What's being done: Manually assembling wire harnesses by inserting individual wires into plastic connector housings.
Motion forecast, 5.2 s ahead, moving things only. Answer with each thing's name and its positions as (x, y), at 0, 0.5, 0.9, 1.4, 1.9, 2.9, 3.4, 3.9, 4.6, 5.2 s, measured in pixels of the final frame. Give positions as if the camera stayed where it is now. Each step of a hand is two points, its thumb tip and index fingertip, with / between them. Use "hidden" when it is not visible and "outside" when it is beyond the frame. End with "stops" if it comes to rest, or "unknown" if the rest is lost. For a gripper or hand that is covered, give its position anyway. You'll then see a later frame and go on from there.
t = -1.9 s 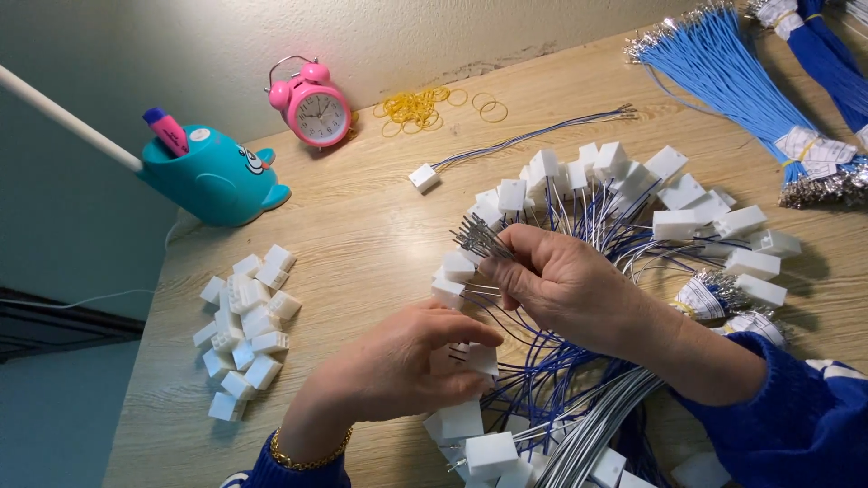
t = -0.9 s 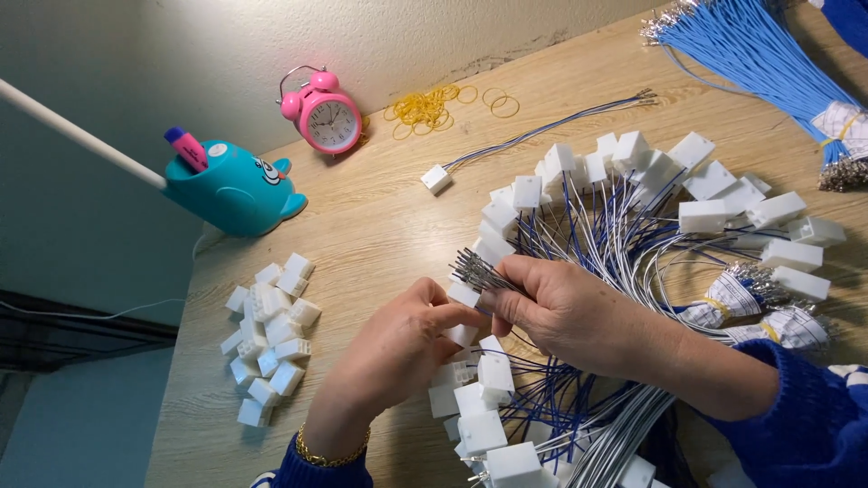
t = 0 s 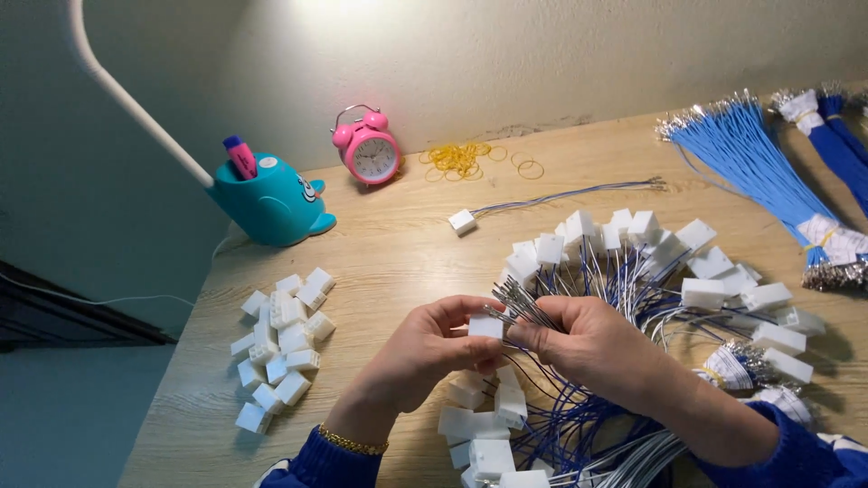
bundle of grey wires with metal terminals: (526, 305) (530, 294) (542, 286) (558, 284) (559, 296) (539, 314) (534, 313) (532, 314) (545, 295) (546, 293)
left hand: (496, 348)/(502, 312) (492, 317)/(497, 322) (484, 314)/(499, 309) (486, 333)/(498, 298) (487, 322)/(508, 308) (490, 321)/(510, 336) (489, 319)/(501, 334) (488, 318)/(500, 339) (498, 329)/(513, 309) (499, 332)/(512, 312)
right hand: (510, 330)/(516, 350) (518, 315)/(529, 338) (526, 311)/(546, 330) (536, 321)/(551, 329) (544, 334)/(560, 345) (539, 335)/(572, 348) (536, 330)/(559, 349) (536, 331)/(554, 348) (539, 321)/(559, 341) (540, 317)/(570, 342)

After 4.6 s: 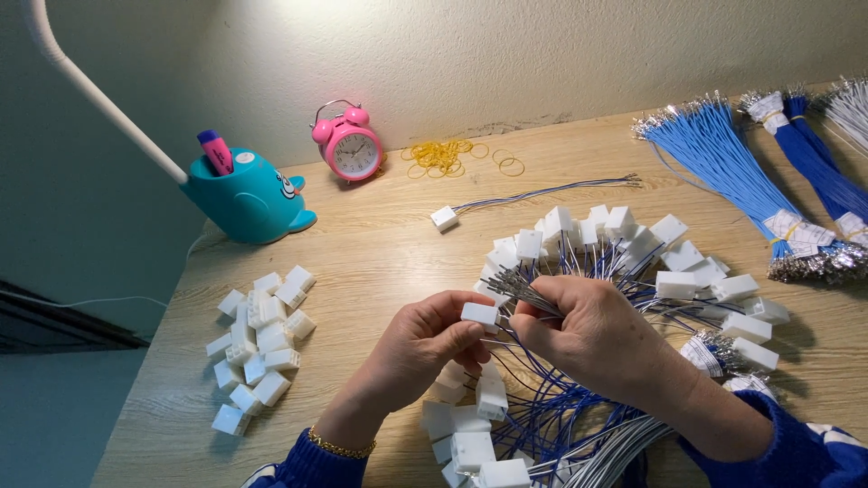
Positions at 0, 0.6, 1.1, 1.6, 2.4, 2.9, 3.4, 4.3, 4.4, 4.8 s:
bundle of grey wires with metal terminals: (526, 291) (528, 289) (526, 296) (524, 299) (516, 303) (514, 304) (516, 308) (512, 301) (520, 295) (524, 292)
right hand: (521, 317)/(541, 336) (521, 314)/(551, 337) (525, 315)/(565, 334) (524, 320)/(558, 338) (517, 320)/(545, 338) (517, 321)/(542, 337) (514, 326)/(537, 340) (509, 323)/(545, 340) (509, 319)/(542, 335) (512, 312)/(556, 328)

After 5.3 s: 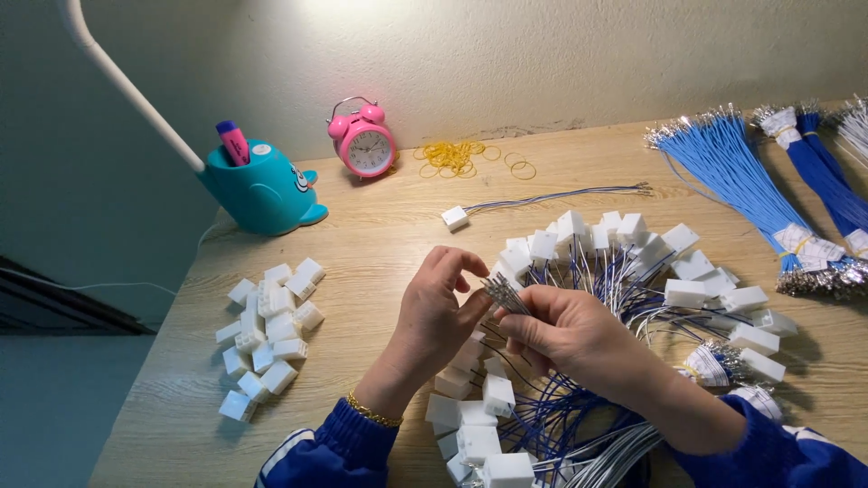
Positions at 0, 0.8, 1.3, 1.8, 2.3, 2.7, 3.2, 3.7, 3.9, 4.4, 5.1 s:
bundle of grey wires with metal terminals: (510, 297) (509, 299) (523, 284) (524, 293) (517, 303) (506, 314) (507, 307) (505, 309) (500, 315) (525, 271) (512, 278)
white plastic connector housing: (481, 312) (473, 336) (479, 328) (482, 335) (477, 334) (477, 336) hidden hidden hidden (504, 319) (504, 319)
left hand: (485, 297)/(484, 277) (491, 305)/(492, 304) (488, 304)/(490, 306) (493, 310)/(494, 304) (463, 345)/(465, 327) (474, 338)/(473, 320) (485, 338)/(501, 330) (519, 390)/(502, 336) (501, 388)/(500, 339) (495, 400)/(504, 361) (462, 398)/(478, 393)
right hand: (502, 322)/(509, 337) (499, 318)/(508, 338) (512, 306)/(520, 324) (513, 314)/(520, 324) (511, 324)/(517, 351) (499, 334)/(503, 355) (497, 320)/(520, 344) (501, 329)/(511, 343) (504, 340)/(507, 348) (515, 287)/(519, 302) (509, 301)/(519, 315)

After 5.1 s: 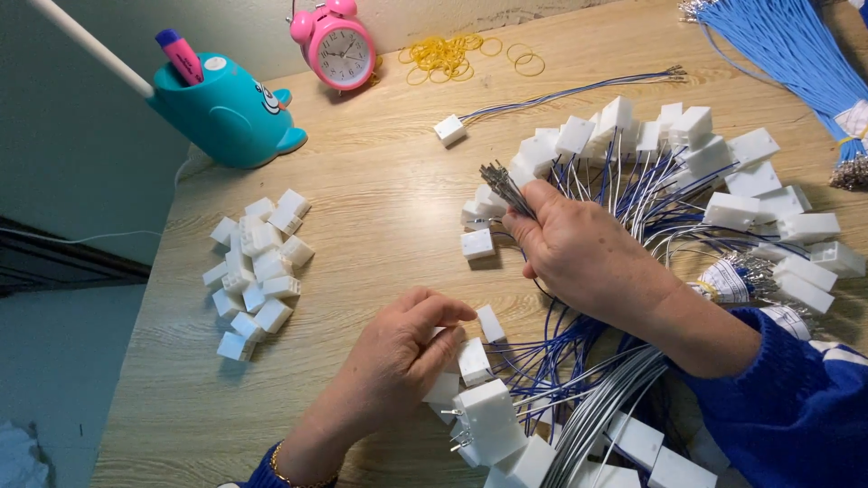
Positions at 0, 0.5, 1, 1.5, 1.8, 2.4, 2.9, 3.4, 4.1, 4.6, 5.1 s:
bundle of grey wires with metal terminals: (510, 192) (499, 231) (529, 226) (522, 233) (524, 232) (512, 239) (514, 238) (513, 247) (513, 254) (505, 251) (506, 253)
white plastic connector housing: hidden (444, 329) (470, 265) (477, 265) (476, 265) (475, 264) (477, 267) (479, 269) (481, 274) (485, 275) (489, 277)
left hand: (458, 328)/(475, 322) (437, 338)/(469, 322) (459, 263)/(468, 240) (463, 260)/(469, 249) (461, 261)/(467, 247) (460, 262)/(464, 248) (463, 263)/(472, 250) (464, 266)/(474, 253) (463, 269)/(471, 256) (466, 271)/(472, 260) (476, 276)/(479, 263)
right hand: (506, 220)/(519, 235) (490, 253)/(514, 269) (520, 248)/(566, 271) (524, 255)/(558, 275) (526, 253)/(564, 273) (519, 256)/(553, 272) (523, 255)/(559, 274) (529, 264)/(560, 281) (527, 271)/(558, 285) (518, 266)/(549, 280) (517, 269)/(543, 286)

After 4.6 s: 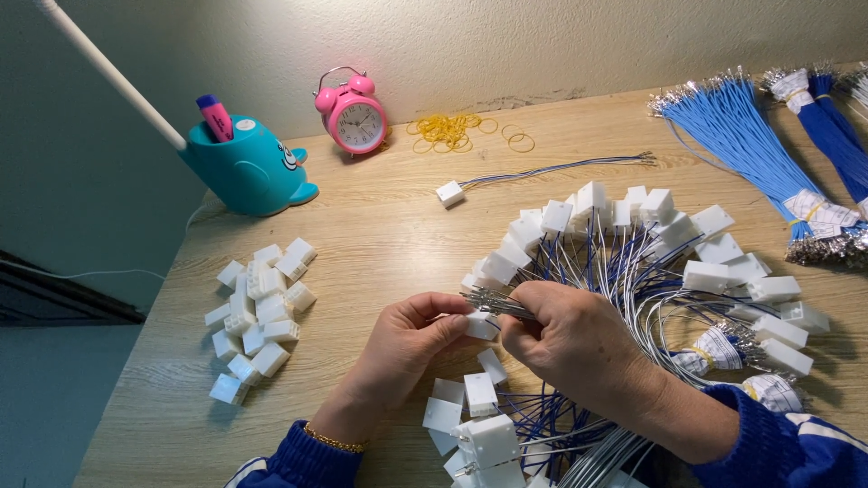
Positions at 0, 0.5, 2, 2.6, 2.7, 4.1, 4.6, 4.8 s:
white plastic connector housing: (481, 325) (485, 327) (499, 309) stops
left hand: (465, 320)/(470, 310) (474, 326)/(476, 314) (487, 372)/(517, 365) (477, 362)/(517, 354) (479, 364)/(517, 351) (497, 378)/(519, 378) (522, 368)/(532, 366) (515, 410)/(534, 408)
right hand: (513, 317)/(541, 331) (512, 320)/(536, 336) (511, 319)/(516, 332) (516, 320)/(537, 333) (511, 319)/(540, 336) (509, 337)/(520, 359) (510, 327)/(526, 355) (510, 325)/(524, 353)

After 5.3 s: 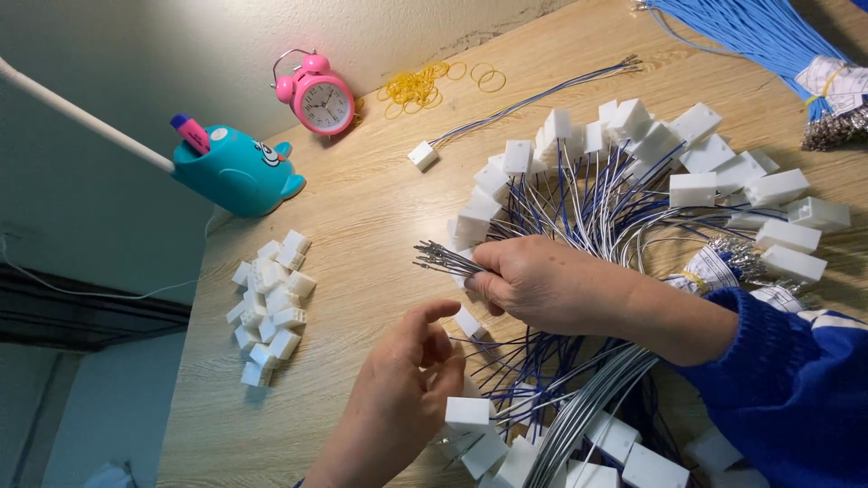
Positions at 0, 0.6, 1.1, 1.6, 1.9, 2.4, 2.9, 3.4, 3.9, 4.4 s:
bundle of grey wires with metal terminals: (453, 260) (454, 260) (460, 241) (471, 182) (496, 162) (456, 205) (502, 154) (462, 227) (474, 216) (495, 195)
white plastic connector housing: hidden (443, 354) (461, 318) (456, 325) (448, 313) (479, 288) (472, 290) (444, 255) (445, 259) (447, 244)
left hand: (460, 360)/(462, 315) (447, 362)/(459, 346) (472, 327)/(475, 308) (466, 326)/(476, 323) (452, 312)/(465, 308) (496, 292)/(508, 291) (484, 287)/(492, 285) (442, 241)/(449, 218) (441, 239)/(451, 231) (439, 241)/(453, 214)
right hand: (472, 279)/(492, 305) (475, 280)/(490, 309) (473, 265)/(489, 287) (472, 209)/(465, 225) (494, 186)/(489, 208) (464, 227)/(486, 243) (499, 184)/(506, 204) (474, 251)/(476, 260) (467, 250)/(483, 248) (482, 234)/(489, 238)

